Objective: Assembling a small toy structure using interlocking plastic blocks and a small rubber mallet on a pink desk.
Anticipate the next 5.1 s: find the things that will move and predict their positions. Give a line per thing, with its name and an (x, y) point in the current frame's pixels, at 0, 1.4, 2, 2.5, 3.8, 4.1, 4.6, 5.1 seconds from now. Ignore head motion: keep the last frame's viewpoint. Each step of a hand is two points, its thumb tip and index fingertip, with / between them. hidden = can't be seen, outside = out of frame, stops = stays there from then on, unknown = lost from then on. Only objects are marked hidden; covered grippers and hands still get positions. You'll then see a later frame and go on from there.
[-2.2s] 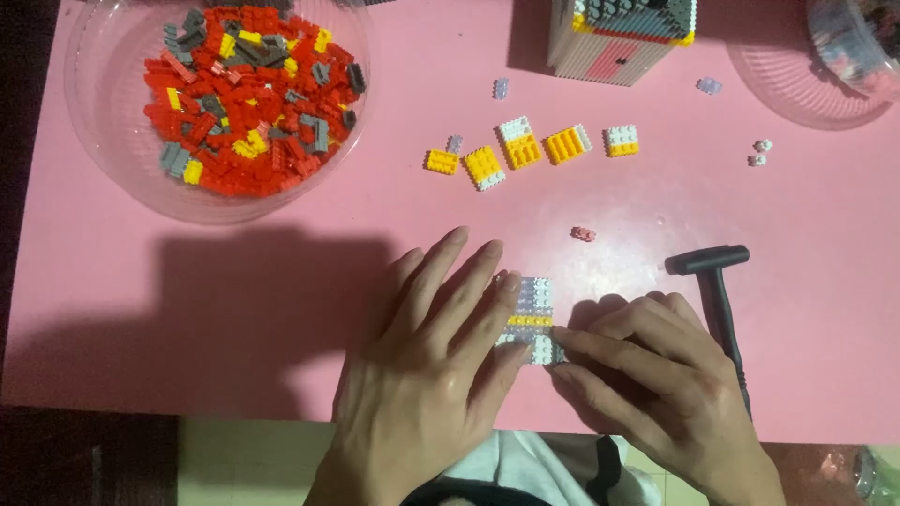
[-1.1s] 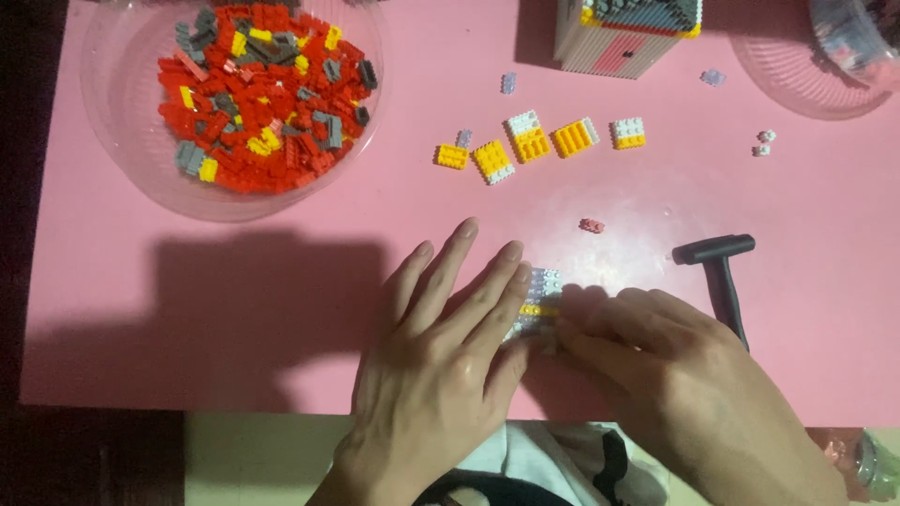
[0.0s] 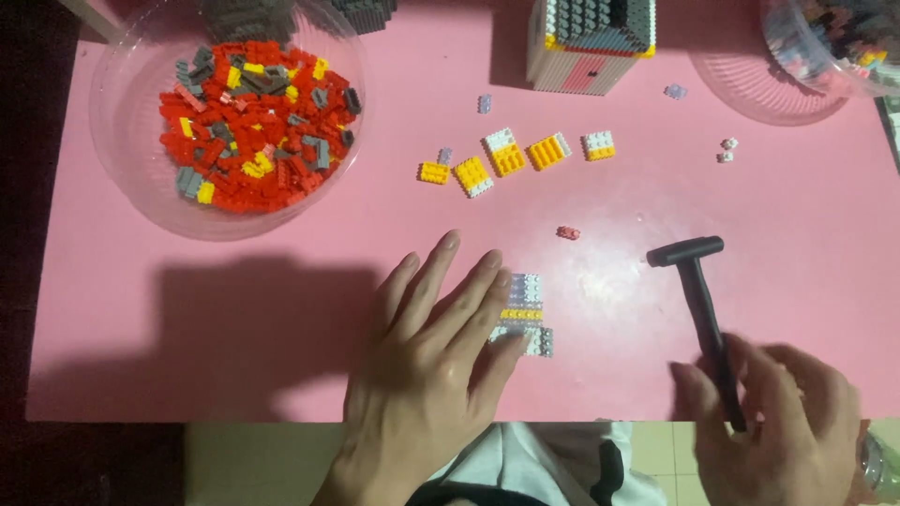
small black mallet: (702, 309) (660, 420) (620, 398) (722, 259) stops
white, lilac and yellow striped block plate: (519, 315) (519, 315) (519, 315) (512, 316) (518, 303) (529, 307) (555, 314) (558, 308)
small gray brick: (190, 183) (190, 183) (190, 183) (190, 183) (174, 135) (471, 217) (583, 363) (562, 350)
left hand: (525, 333)/(506, 277) (516, 330)/(513, 270) (516, 330)/(512, 270) (491, 319)/(484, 271) (518, 360)/(475, 308) (523, 346)/(502, 296) (530, 343)/(548, 280) (526, 333)/(549, 279)
right hand: (672, 382)/(728, 355) (680, 482)/(671, 462) (698, 470)/(674, 442) (699, 261)/(731, 232) (218, 133)/(195, 123) (492, 218)/(476, 227) (604, 383)/(597, 345) (569, 365)/(572, 341)

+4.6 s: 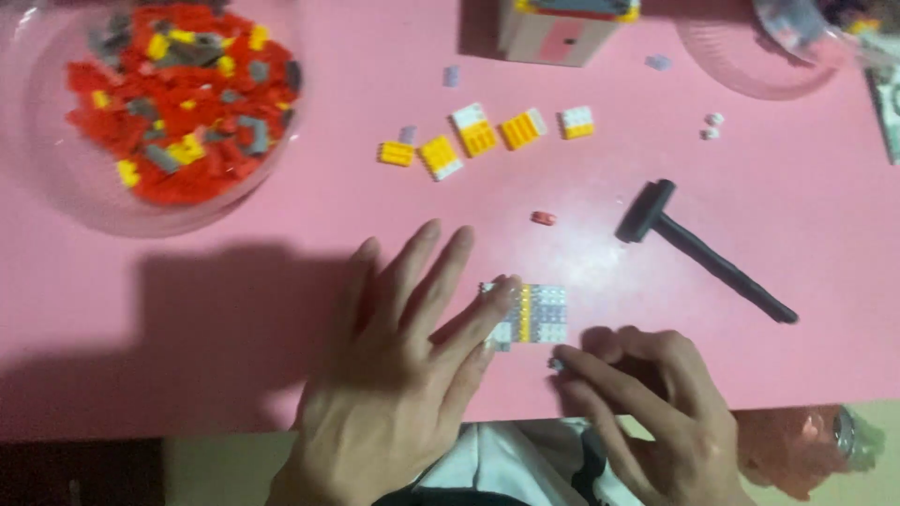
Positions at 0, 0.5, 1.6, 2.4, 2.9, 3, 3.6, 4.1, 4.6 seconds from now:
small gray brick: (557, 364) (534, 352) (524, 341) (521, 338) (521, 335) (520, 335) (519, 336) stops
left hand: (498, 347)/(516, 279) (494, 336)/(518, 278) (498, 326)/(518, 272) (503, 325)/(517, 273) (504, 322)/(515, 273) (504, 324)/(516, 273) (499, 331)/(516, 282) stops
right hand: (578, 385)/(571, 345) (541, 368)/(544, 343) (538, 354)/(534, 331) (531, 351)/(532, 332) (540, 349)/(535, 335) (541, 354)/(533, 334) (538, 358)/(539, 349) (537, 364)/(539, 347) (526, 355)/(525, 326)

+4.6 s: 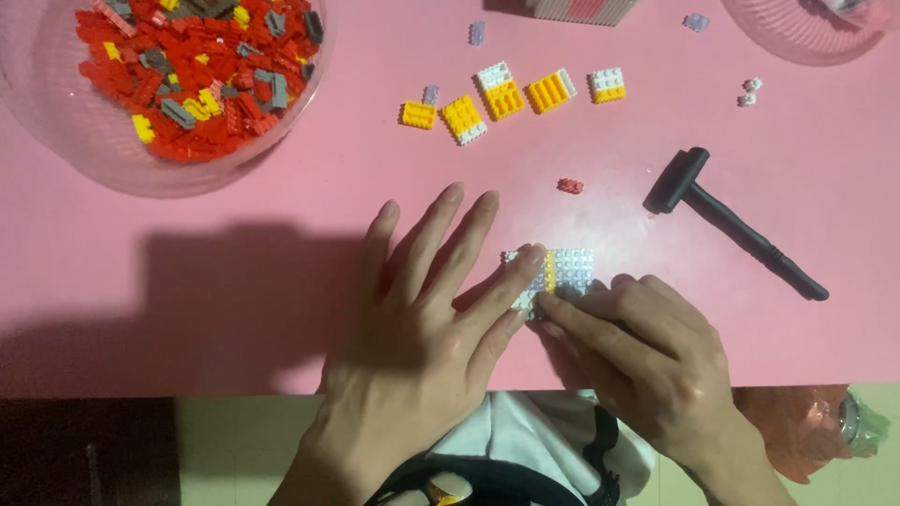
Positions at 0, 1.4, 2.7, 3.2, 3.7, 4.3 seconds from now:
small black mallet: (733, 226) (733, 226) (733, 226) (763, 256) (618, 369) (629, 359)
right hand: (544, 329)/(546, 299) (541, 329)/(545, 304) (541, 342)/(541, 311) (751, 339)/(766, 342) (740, 400)/(746, 376) (673, 420)/(671, 394)

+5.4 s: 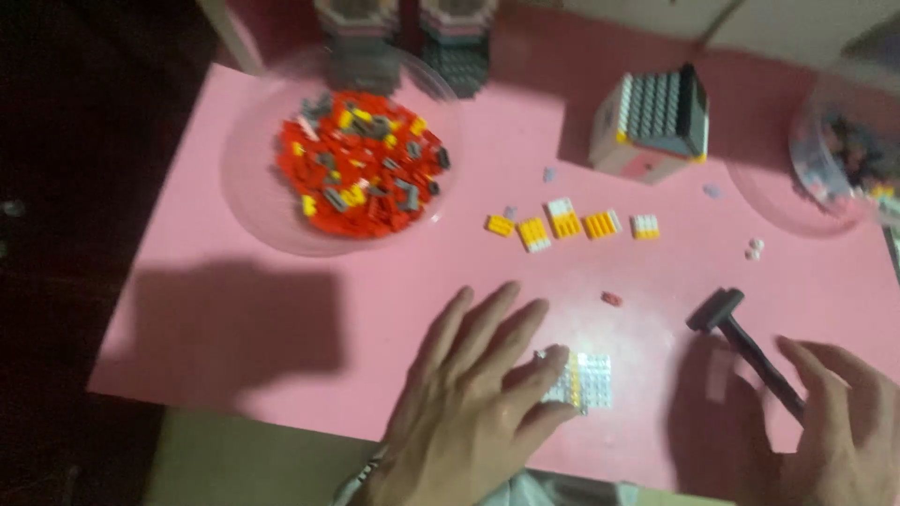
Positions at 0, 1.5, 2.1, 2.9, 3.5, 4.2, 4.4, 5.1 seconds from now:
small gray brick: hidden (607, 430) (594, 411) (587, 396) (588, 392) (586, 392) hidden hidden
left hand: (578, 403)/(561, 351) (557, 372)/(569, 335) (557, 369)/(567, 333) (559, 368)/(568, 335) (560, 369)/(568, 331) (559, 371)/(568, 329) (557, 370)/(568, 332) (560, 370)/(570, 339)
right hand: (734, 362)/(776, 341) (604, 439)/(608, 410) (597, 430)/(598, 400) (582, 413)/(590, 387) (586, 396)/(592, 379) (583, 396)/(589, 385) (586, 425)/(592, 405) (594, 420)/(593, 399)

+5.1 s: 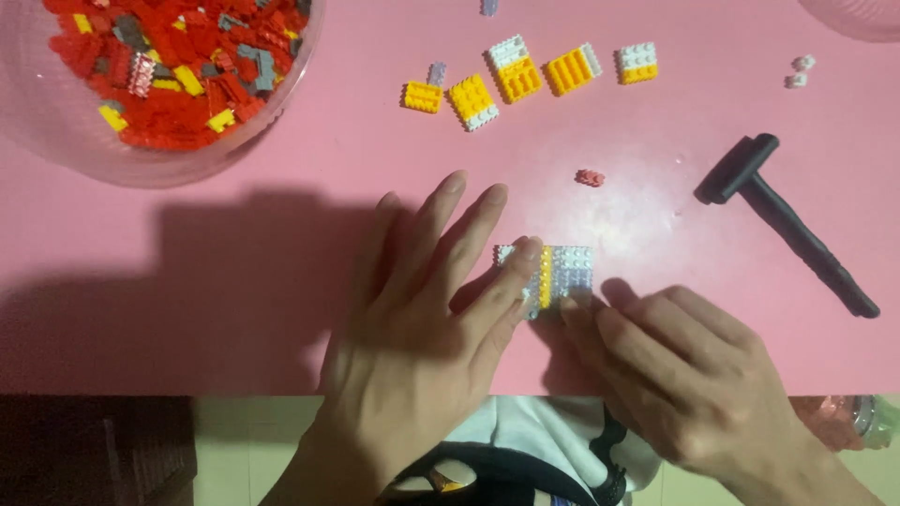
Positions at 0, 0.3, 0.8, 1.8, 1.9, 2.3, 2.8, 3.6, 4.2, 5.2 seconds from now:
white, lilac and yellow striped block plate: (546, 280) (546, 280) (546, 280) (546, 280) (546, 280) (556, 270) stops
small gray brick: hidden hidden hidden hidden hidden (591, 301) (592, 294) (588, 303) (580, 305) (571, 306)
left hand: (526, 287)/(533, 248) (523, 302)/(540, 246) (522, 303)/(539, 248) (549, 318)/(573, 296) (557, 320)/(570, 295) (582, 329)/(571, 292) (582, 315)/(577, 286) (568, 301)/(560, 269) (553, 297)/(552, 263) (546, 296)/(551, 265)
right hand: (577, 338)/(572, 316) (565, 358)/(562, 318) (578, 335)/(568, 301) (595, 329)/(572, 295) (591, 330)/(569, 289) (593, 322)/(611, 289) (603, 310)/(603, 296) (598, 303)/(597, 302) (589, 318)/(592, 296) (600, 320)/(590, 298)

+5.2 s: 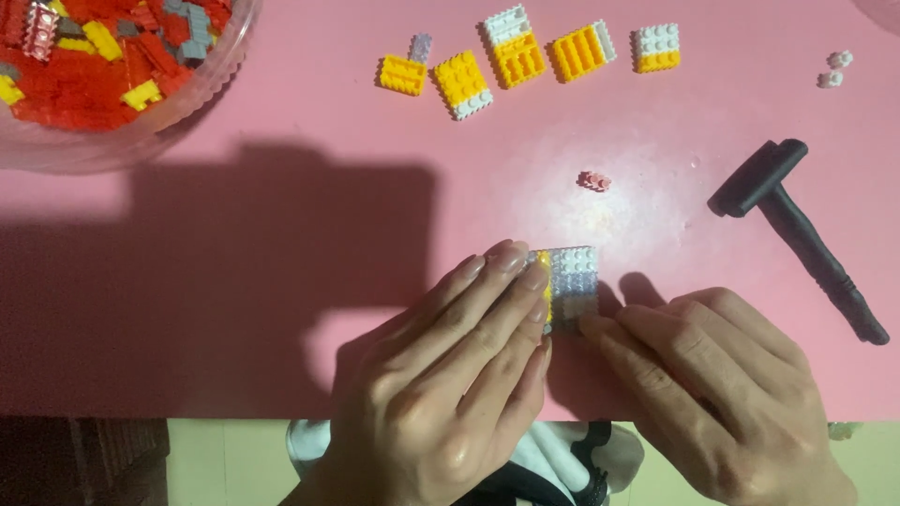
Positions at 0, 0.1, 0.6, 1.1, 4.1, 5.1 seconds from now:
small black mallet: (807, 242) (807, 242) (807, 242) (807, 242) (722, 445) (721, 444)
small gray brick: (568, 326) (567, 327) (569, 325) (570, 322) (596, 330) (596, 330)
left hand: (543, 323)/(549, 285) (542, 320)/(549, 285) (542, 318)/(546, 288) (553, 333)/(553, 296) (567, 331)/(581, 311) (548, 359)/(556, 284)
right hand: (599, 343)/(590, 321) (595, 343)/(590, 320) (583, 345)/(588, 323) (582, 347)/(584, 324) (698, 387)/(708, 453) (734, 439)/(719, 445)

